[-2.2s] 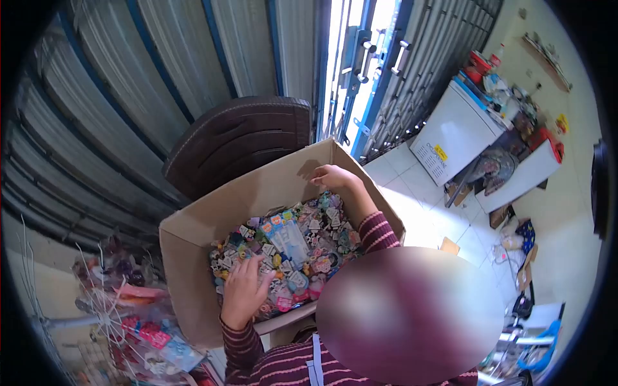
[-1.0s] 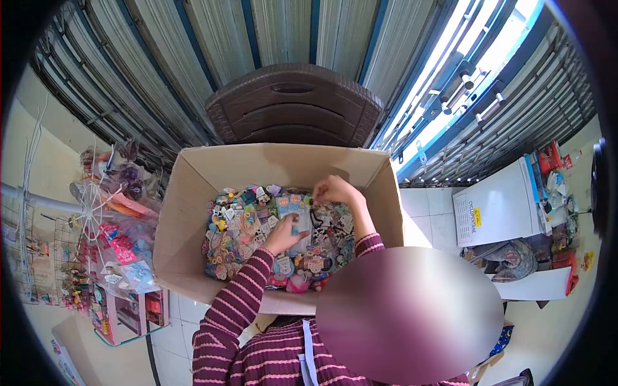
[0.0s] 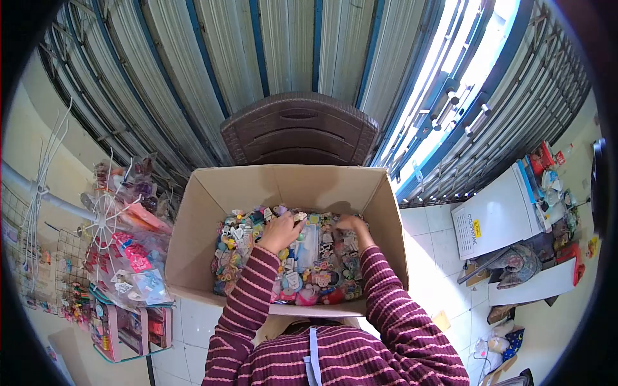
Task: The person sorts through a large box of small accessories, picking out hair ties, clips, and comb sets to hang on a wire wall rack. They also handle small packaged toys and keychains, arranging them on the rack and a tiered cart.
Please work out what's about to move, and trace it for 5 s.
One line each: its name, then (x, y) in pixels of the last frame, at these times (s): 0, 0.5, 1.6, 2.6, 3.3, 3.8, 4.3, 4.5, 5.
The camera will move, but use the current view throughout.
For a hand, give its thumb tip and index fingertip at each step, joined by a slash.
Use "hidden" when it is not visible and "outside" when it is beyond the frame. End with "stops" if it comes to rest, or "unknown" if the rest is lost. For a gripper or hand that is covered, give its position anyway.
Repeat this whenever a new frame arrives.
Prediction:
striped hair tie with orange charm: (338, 233) (280, 219) (59, 325) (27, 262) (26, 256) (26, 256) (26, 256) (26, 256) hidden
dark hair tie with green charm: (298, 219) (220, 260) (115, 375) (63, 322) (47, 294) (43, 287) (25, 258) stops
left hand: (304, 219)/(292, 221) (235, 268)/(235, 260) (116, 373)/(116, 377) (68, 322)/(68, 323) (52, 295)/(52, 296) (45, 289)/(46, 289) (51, 292)/(53, 291) (50, 293)/(52, 291) (60, 289)/(61, 286)
right hand: (332, 232)/(338, 226) (291, 203)/(302, 204) (58, 319)/(51, 314) (25, 258)/(24, 256) (35, 273)/(31, 266) (48, 289)/(51, 287) (30, 258)/(32, 261) (31, 256)/(33, 259) (47, 269)/(48, 265)

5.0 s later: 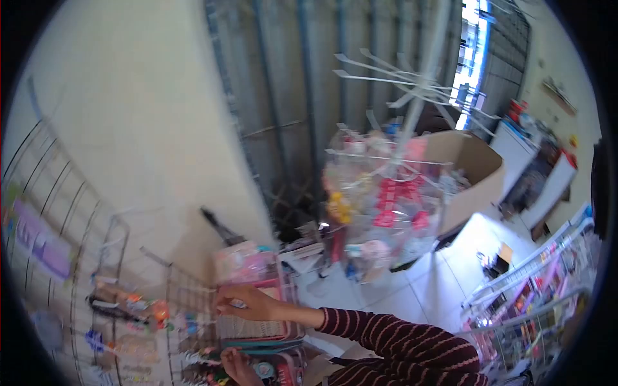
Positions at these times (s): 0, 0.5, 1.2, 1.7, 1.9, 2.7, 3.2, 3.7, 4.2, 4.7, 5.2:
blue comb set with bear header: hidden hidden (447, 181) (447, 181) (447, 181) (455, 144) (479, 128) (525, 206) (482, 279) (227, 311) (41, 214)
blue comb set with bear header: hidden hidden hidden hidden hidden (448, 147) (489, 172) (519, 294) (487, 352) outside outside
left hand: (238, 352)/(234, 345) (438, 278)/(436, 276) (483, 170)/(482, 168) (433, 166)/(433, 167) (434, 180)/(429, 183) (444, 143)/(445, 149) (493, 172)/(488, 174) (533, 307)/(526, 306) (500, 365)/(490, 369) outside outside
right hand: (224, 310)/(218, 303) (464, 286)/(461, 284) (503, 222)/(500, 223) (470, 147)/(467, 146) (455, 161)/(453, 162) (455, 139)/(452, 141) (476, 122)/(472, 123) (526, 193)/(523, 198) (483, 255)/(473, 269) (170, 246)/(145, 244) unknown

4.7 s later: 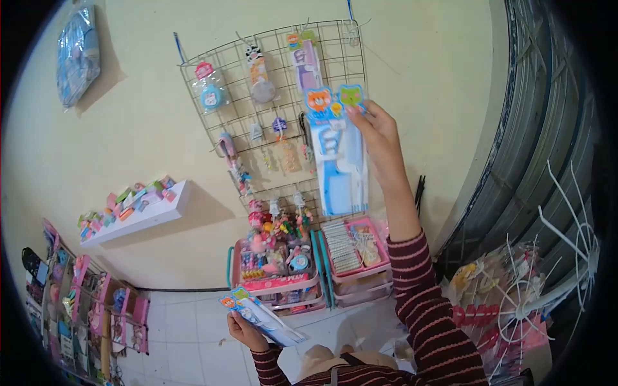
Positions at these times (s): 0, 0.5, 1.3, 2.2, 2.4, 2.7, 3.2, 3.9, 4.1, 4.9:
blue comb set with bear header: (338, 152) (321, 60) (311, 65) (294, 59) stops
blue comb set with bear header: (263, 317) (254, 256) (270, 225) (334, 100) (329, 63) (321, 57) (322, 54) (342, 63) (342, 61) (331, 62)
left hand: (232, 312)/(243, 314) (229, 248)/(237, 248) (248, 214)/(255, 217) (301, 147)/(287, 132) (301, 149)/(290, 135) (292, 169)/(282, 161) (286, 205)/(288, 206) (298, 69)/(288, 54) (313, 37)/(308, 24) (311, 41)/(301, 26)
right hand: (351, 109)/(348, 105) (323, 27)/(332, 22) (313, 40)/(323, 35) (332, 92)/(332, 90) (329, 51)/(328, 52) (322, 41)/(319, 44) (322, 35)/(317, 42) (322, 39)/(328, 48) stops

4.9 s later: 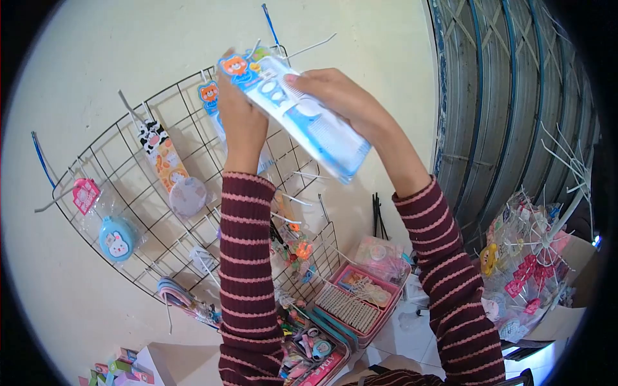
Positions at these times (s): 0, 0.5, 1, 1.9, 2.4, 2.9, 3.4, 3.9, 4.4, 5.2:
blue comb set with bear header: (296, 114) (245, 127) stops
blue patterned accessory packet: hidden hidden hidden hidden hidden (560, 285) (586, 252) hidden hidden hidden
left hand: (261, 82)/(237, 58) (243, 212)/(228, 188) unknown
right hand: (288, 80)/(288, 98) (283, 143)/(300, 121) (537, 353)/(535, 342) unknown

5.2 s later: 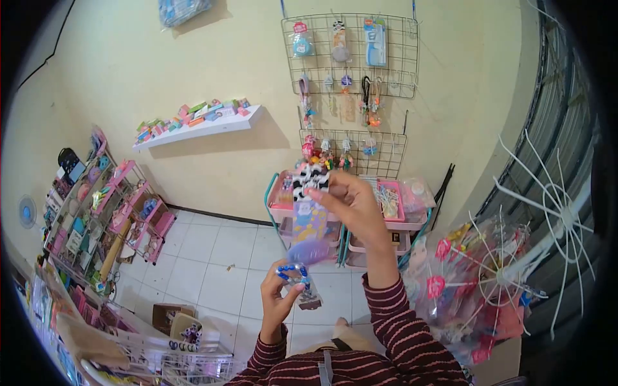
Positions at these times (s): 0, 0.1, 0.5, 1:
cow-print packet with purple oval mirror: (310, 214) (334, 164) (361, 76) (336, 35)
blue patterned accessory packet: (300, 286) (306, 256) (320, 194) (304, 140)
left hand: (304, 285)/(299, 275) (309, 256)/(303, 248) (322, 198)/(317, 193) (308, 142)/(306, 139)
right hand: (315, 195)/(324, 198) (337, 150)/(343, 148) (358, 56)/(364, 56) (336, 17)/(338, 18)

